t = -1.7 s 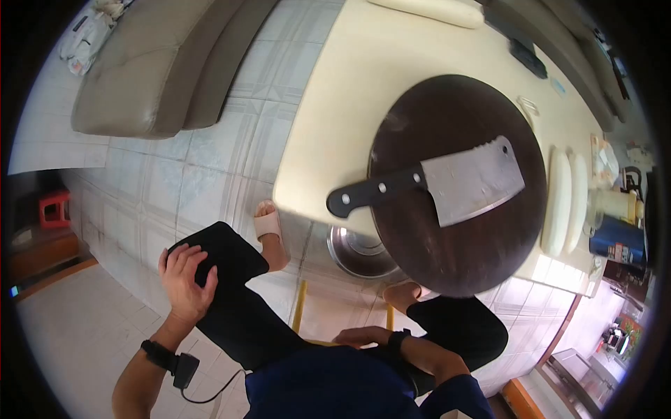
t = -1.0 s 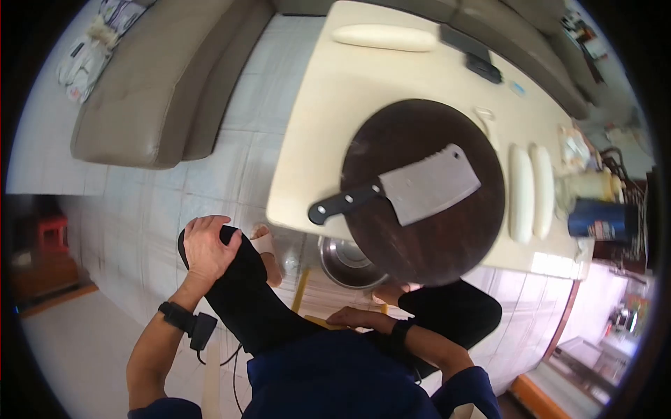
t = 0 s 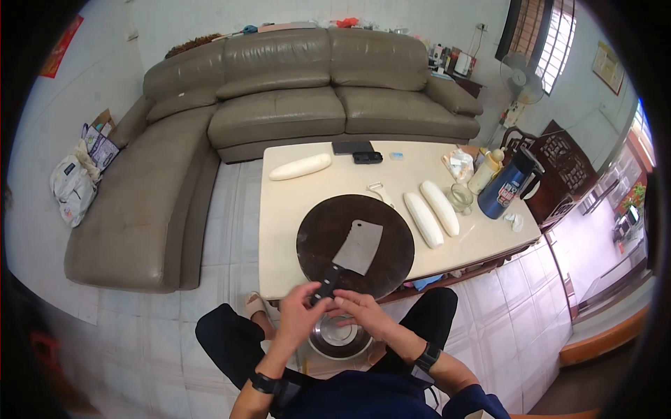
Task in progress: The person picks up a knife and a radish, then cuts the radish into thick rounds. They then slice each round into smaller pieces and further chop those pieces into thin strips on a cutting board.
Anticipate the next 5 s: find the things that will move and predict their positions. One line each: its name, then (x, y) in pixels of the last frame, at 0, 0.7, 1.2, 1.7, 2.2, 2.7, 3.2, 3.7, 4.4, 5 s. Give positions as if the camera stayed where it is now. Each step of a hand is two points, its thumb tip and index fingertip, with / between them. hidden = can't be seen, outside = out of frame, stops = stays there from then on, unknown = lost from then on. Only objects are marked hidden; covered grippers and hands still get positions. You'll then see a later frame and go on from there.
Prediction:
cleaver with black handle: (351, 257) (399, 255) (484, 273) (492, 275) (432, 252) (399, 256) (388, 249) (386, 257) (387, 255) (374, 237)
peeled white radish: (423, 219) (423, 219) (430, 222) (425, 220) (307, 256) (312, 269) (350, 264) (359, 261) (358, 261) (351, 250)
left hand: (325, 301)/(317, 283) (375, 235)/(376, 220) (415, 228)/(437, 214) (419, 229)/(433, 219) (302, 278)/(309, 243) (317, 287)/(313, 250) (365, 277)/(370, 247) (367, 272)/(373, 253) (363, 273)/(372, 251) (357, 258)/(360, 235)
right hand: (337, 299)/(330, 295) (396, 303)/(400, 303) (471, 310)/(470, 306) (472, 313)/(473, 307) (436, 292)/(438, 279) (409, 287)/(407, 279) (404, 286)/(407, 273) (400, 294)/(406, 282) (407, 297)/(412, 286) (390, 271)/(397, 265)

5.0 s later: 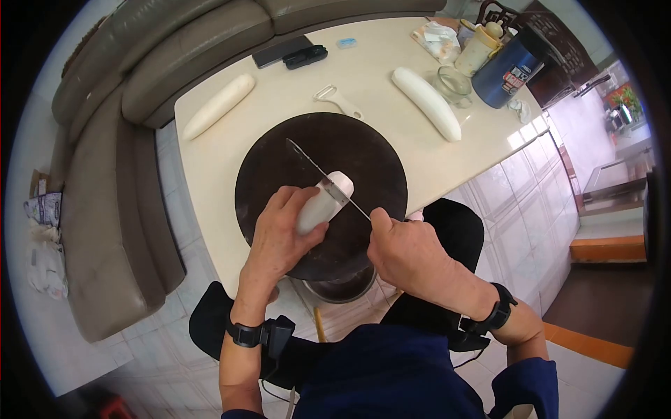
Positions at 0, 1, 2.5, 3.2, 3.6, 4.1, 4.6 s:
cleaver with black handle: (338, 189) (358, 215) (344, 184) (383, 162) (343, 190) (347, 214) (344, 215)
peeled white radish: (308, 218) (340, 206) (297, 234) (299, 230) (307, 221) stops
left hand: (321, 227)/(315, 192) (370, 205)/(347, 182) (311, 233)/(271, 189) (300, 256)/(275, 228) (320, 236)/(319, 210) stops
right hand: (375, 242)/(384, 235) (388, 250)/(393, 242) (377, 217)/(387, 211) (401, 186)/(398, 191) (385, 241)/(398, 239) (380, 257)/(393, 257) (384, 267)/(392, 262)

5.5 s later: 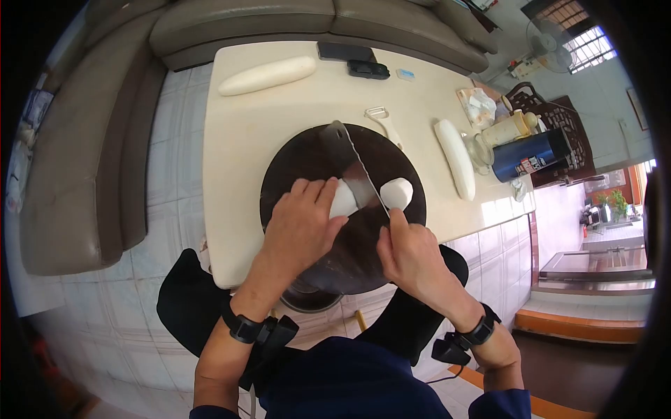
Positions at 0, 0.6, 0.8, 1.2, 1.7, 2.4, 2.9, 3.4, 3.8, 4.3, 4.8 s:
cleaver with black handle: (360, 178) (351, 167) (373, 209) (374, 205) (379, 211) (386, 221) (375, 208) (377, 199) (393, 216) (370, 239) (368, 238)
peeled white radish: (331, 203) (329, 199) (349, 237) (356, 232) (354, 232) (352, 222) (351, 222) (352, 224) (346, 242) (340, 249) (338, 247)
left hand: (339, 220)/(335, 182) (336, 210)/(325, 176) (356, 252)/(342, 212) (364, 251)/(348, 213) (357, 252)/(343, 220) (353, 240)/(342, 206) (353, 240)/(342, 207) (356, 243)/(342, 204) (335, 259)/(339, 234) (334, 257)/(343, 230) (371, 194)/(353, 145)
right hand: (379, 234)/(392, 232) (367, 213)/(377, 211) (388, 258)/(398, 255) (386, 252)/(397, 251) (394, 254)/(404, 247) (395, 260)/(403, 253) (381, 247)/(387, 241) (389, 235)/(393, 231) (408, 257)/(416, 254) (387, 282)/(397, 282) (385, 287)/(393, 282)

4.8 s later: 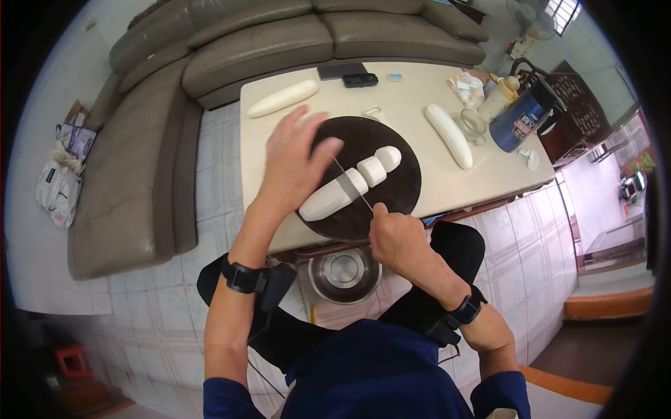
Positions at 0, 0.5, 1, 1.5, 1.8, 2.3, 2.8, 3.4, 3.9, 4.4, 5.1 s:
cleaver with black handle: (352, 186) (357, 192) (345, 189) (348, 168) (331, 190) (328, 198) (332, 199) (328, 202) (327, 175) (456, 178) (466, 185)
peeled white radish: (330, 197) (330, 197) (330, 197) (325, 195) (327, 199) (323, 204) (324, 204) (324, 204) (318, 203) (303, 195) (306, 146)
left hand: (325, 136)/(314, 114) (359, 150)/(357, 135) (341, 151)/(327, 125) (322, 216)/(315, 193) (325, 218)/(319, 197) (325, 216)/(318, 197) (317, 167)/(298, 135) (313, 163)/(290, 142) (324, 198)/(300, 179) (295, 186)/(274, 171) (306, 135)/(297, 137)
right hand: (376, 229)/(382, 223) (376, 228)/(381, 221) (366, 227)/(370, 220) (368, 207)/(379, 206) (359, 230)/(369, 228) (360, 246)/(363, 237) (362, 241)/(366, 234) (349, 232)/(352, 226) (349, 211)/(357, 208) (459, 194)/(453, 198) (467, 203)/(464, 205)

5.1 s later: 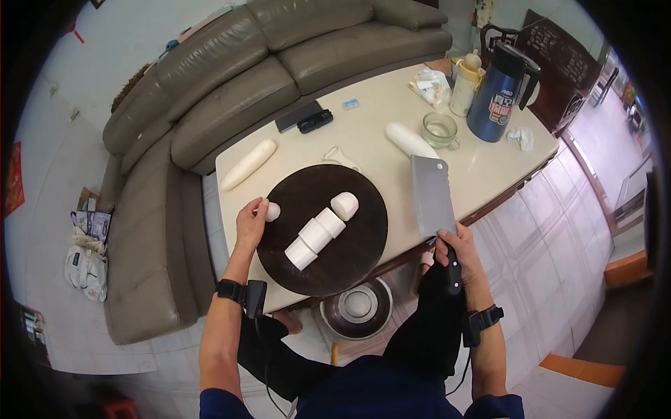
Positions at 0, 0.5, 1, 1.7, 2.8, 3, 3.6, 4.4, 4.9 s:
cleaver with black handle: (436, 209) (437, 210) (446, 207) (453, 210) (460, 210) (460, 209) (452, 208) stops
peeled white radish: (270, 211) (268, 211) (268, 211) (268, 211) (268, 211) (268, 211) (268, 211) (268, 211) (247, 202)
thick radish round: (330, 222) (330, 222) (330, 222) (330, 222) (326, 227) (306, 231) (286, 249) (244, 227) (246, 231)
thick radish round: (316, 236) (317, 236) (291, 189) hidden (309, 174) stops
thick radish round: (301, 253) (301, 252) hidden hidden (287, 190) stops
left hand: (267, 201)/(264, 202) (328, 250)/(307, 220) (288, 203)/(282, 181) (305, 191)/(320, 157) (334, 233)/(321, 198) (315, 238)/(298, 210) (293, 259)/(280, 231) (253, 229)/(240, 211) (253, 208)/(247, 196)
right hand: (441, 230)/(438, 233) (440, 229)/(439, 232) (448, 226)/(445, 228) (454, 229)/(452, 231) (461, 227)/(459, 228) stops

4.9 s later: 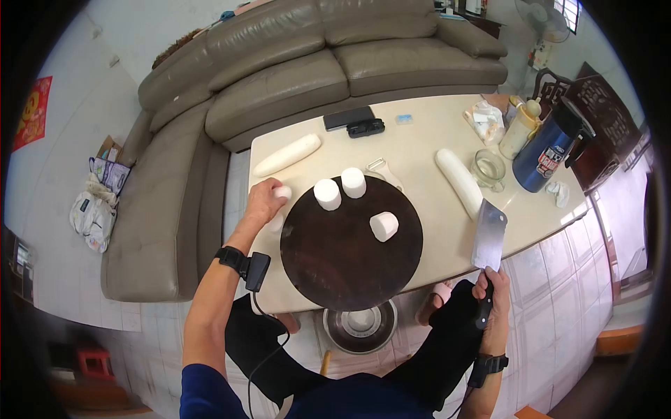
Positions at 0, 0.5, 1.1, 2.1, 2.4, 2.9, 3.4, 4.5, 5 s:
cleaver with black handle: (488, 247) (488, 246) (492, 247) (495, 247) (500, 251) (469, 273) (429, 306) (376, 275) (384, 284)
domed radish end piece: (384, 226) (384, 226) (384, 226) (384, 226) (384, 226) (384, 226) (383, 225) (351, 287) (344, 274)
thick radish round: (353, 182) (353, 182) (353, 182) (314, 176) stops
thick radish round: (327, 194) (331, 194) hidden hidden (292, 186) stops
left hand: (286, 201)/(282, 187) (334, 202)/(335, 179) (307, 187)/(298, 171) (318, 191)/(316, 166) (209, 321)/(209, 277) (321, 305)/(319, 264) (387, 238)/(381, 211) (347, 298)/(343, 274) (343, 294)/(347, 275)
right hand: (488, 267)/(485, 266) (488, 266)/(485, 266) (491, 266)/(488, 267) (493, 268)/(491, 268) (498, 271)/(495, 273) (466, 303)/(463, 299) (424, 336)/(422, 332) (390, 311)/(391, 305) (397, 316)/(395, 307)

